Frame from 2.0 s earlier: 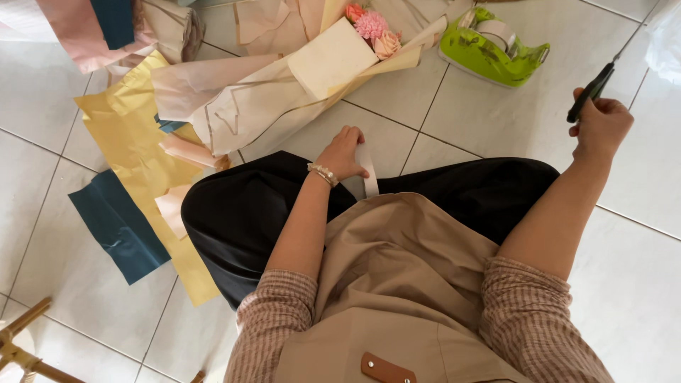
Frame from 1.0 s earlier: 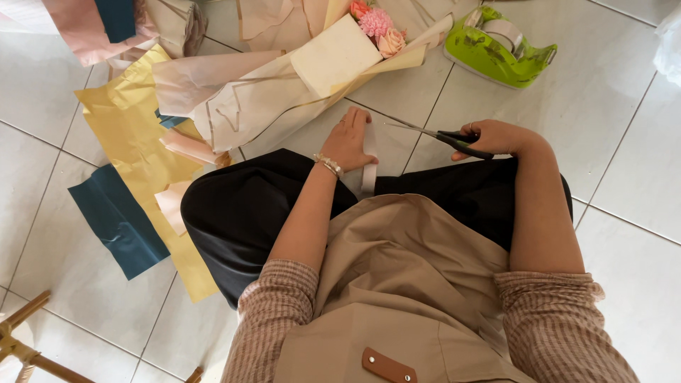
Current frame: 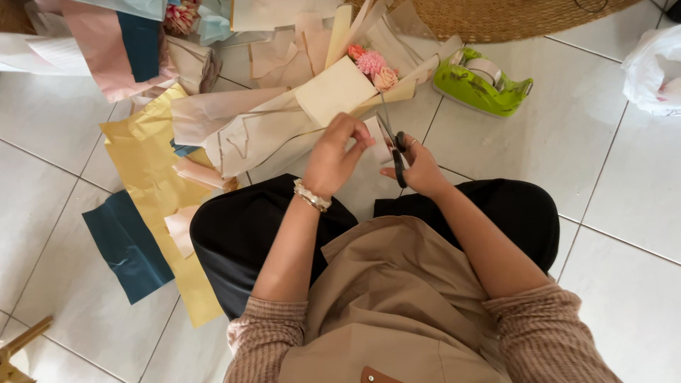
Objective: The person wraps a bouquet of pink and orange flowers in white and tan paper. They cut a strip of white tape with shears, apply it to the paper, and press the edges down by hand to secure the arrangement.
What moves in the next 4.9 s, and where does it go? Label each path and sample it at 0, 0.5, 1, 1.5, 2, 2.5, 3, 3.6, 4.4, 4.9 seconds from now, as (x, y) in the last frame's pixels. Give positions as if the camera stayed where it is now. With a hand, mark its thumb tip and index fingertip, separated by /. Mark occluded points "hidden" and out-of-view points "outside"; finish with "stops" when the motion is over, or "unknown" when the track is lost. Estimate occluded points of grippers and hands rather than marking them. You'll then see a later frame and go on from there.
black-handled scissors: (395, 149) (342, 186) (352, 176) (353, 165) (385, 148) (355, 155) (367, 154) (360, 158) (364, 162) (384, 122)
roll of white tape: (383, 152) (339, 212) (344, 212) (340, 190) stops
strip of white tape: hidden hidden hidden hidden hidden hidden (295, 120) (281, 116) (270, 118) (276, 130)
left hand: (374, 139)/(367, 137) (315, 154)/(310, 154) (316, 145)/(312, 144) (299, 140)/(296, 139) (297, 141)/(293, 139) (295, 132)/(292, 132) (263, 119)/(262, 117) (244, 129)/(243, 127) (324, 171)/(277, 143) (325, 164)/(284, 144)
right hand: (379, 173)/(387, 144) (319, 209)/(337, 204) (325, 193)/(342, 194) (343, 177)/(352, 178) (392, 174)/(409, 148) (369, 169)/(379, 146) (372, 168)/(384, 144) (369, 165)/(376, 135) (360, 173)/(374, 174) (380, 148)/(399, 137)

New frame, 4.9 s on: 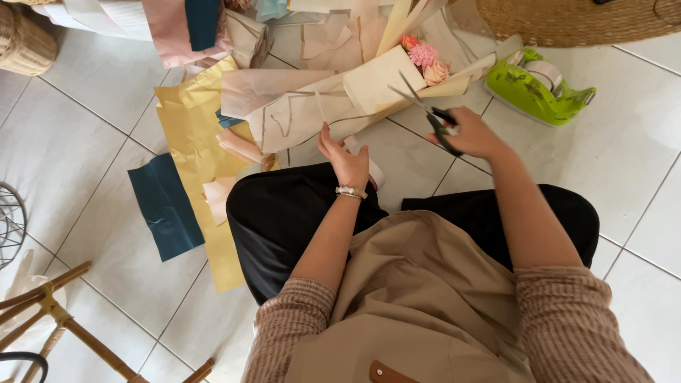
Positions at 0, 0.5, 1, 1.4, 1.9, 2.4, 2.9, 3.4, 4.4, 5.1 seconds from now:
black-handled scissors: (430, 113) (463, 160) (451, 156) stops
strip of white tape: (320, 107) (335, 89) (405, 95) (411, 65) (409, 65) stops
left hand: (364, 148)/(326, 123) (340, 131)/(323, 106) (373, 83)/(385, 69) (394, 47)/(392, 41) (393, 49)/(395, 48) stops
right hand: (424, 138)/(445, 129) (469, 166)/(480, 160) (424, 97)/(425, 88) (423, 81)/(427, 73) (427, 76)/(424, 72) (425, 82)/(424, 75) (427, 81)/(425, 74) (423, 83)/(415, 78) (433, 81)/(418, 74) (431, 84)/(417, 76)

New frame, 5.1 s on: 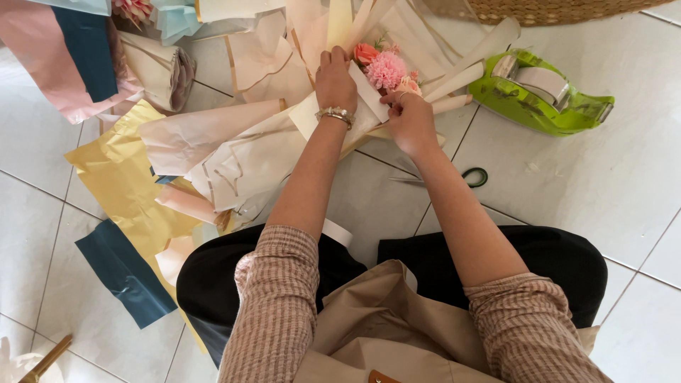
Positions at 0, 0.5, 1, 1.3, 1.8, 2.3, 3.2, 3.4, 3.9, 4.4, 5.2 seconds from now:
left hand: (342, 64)/(346, 62) (342, 62)/(346, 61) (342, 66)/(346, 63) (341, 64)/(346, 63) (345, 63)/(345, 63) (339, 59)/(340, 61) (344, 66)/(347, 74) (334, 52)/(338, 56) (327, 59)/(330, 62) (340, 60)/(341, 61) (343, 59)/(340, 61)
right hand: (400, 112)/(381, 102) (399, 113)/(381, 104) (397, 115)/(379, 108) (399, 111)/(381, 104) (401, 112)/(384, 102) (402, 112)/(392, 107) (383, 118)/(384, 101) (386, 111)/(397, 117) (386, 112)/(385, 113) (386, 118)/(387, 109) (392, 112)/(397, 106)

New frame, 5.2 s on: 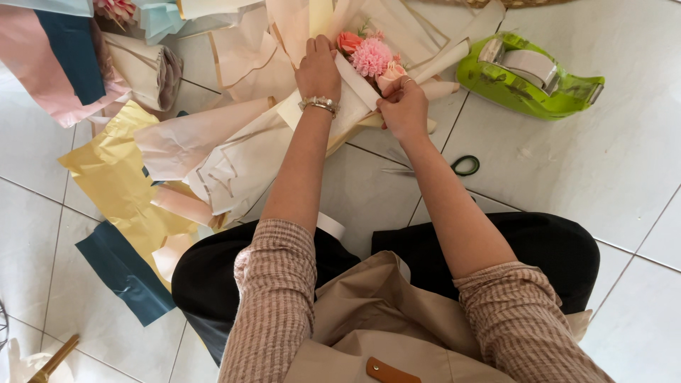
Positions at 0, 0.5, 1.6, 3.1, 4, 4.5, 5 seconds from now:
strip of white tape: (358, 83) (358, 83) (358, 82) (358, 78) (361, 78) (364, 82) (384, 57)
paper-wrapped flower bouquet: (337, 98) (337, 98) (337, 98) (337, 98) (337, 98) (340, 103) (364, 121)
left hand: (331, 50)/(328, 52) (328, 52)/(327, 53) (331, 50)/(330, 52) (329, 52)/(332, 49) (338, 51)/(329, 43) (337, 89)/(310, 92) (349, 110)/(287, 83)
right hand: (381, 103)/(387, 96) (379, 106)/(385, 98) (380, 100)/(379, 95) (381, 98)/(378, 92) (386, 99)/(386, 95) (371, 133)/(382, 159) (368, 138)/(412, 89)

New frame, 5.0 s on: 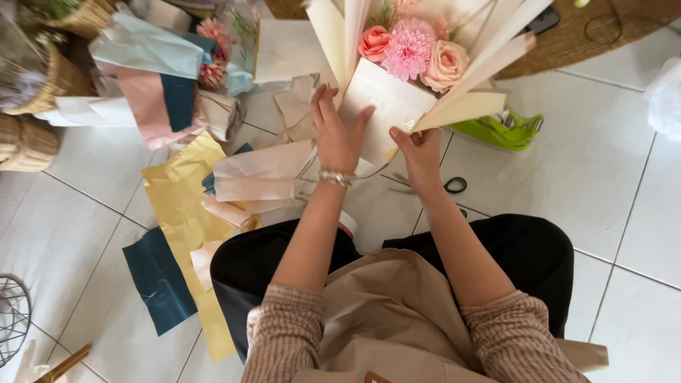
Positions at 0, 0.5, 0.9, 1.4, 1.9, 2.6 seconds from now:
paper-wrapped flower bouquet: (383, 112) (423, 152) (437, 158) (432, 156) (463, 148) (465, 159)
left hand: (374, 106)/(336, 91) (417, 130)/(410, 125) (434, 134)/(428, 129) (473, 183)/(484, 179) (490, 183)/(524, 152) (501, 187)/(497, 156)
right hand: (385, 126)/(413, 99) (407, 169)/(443, 125) (420, 179)/(456, 134) (424, 172)/(460, 126) (466, 170)/(506, 130) (457, 177)/(507, 132)

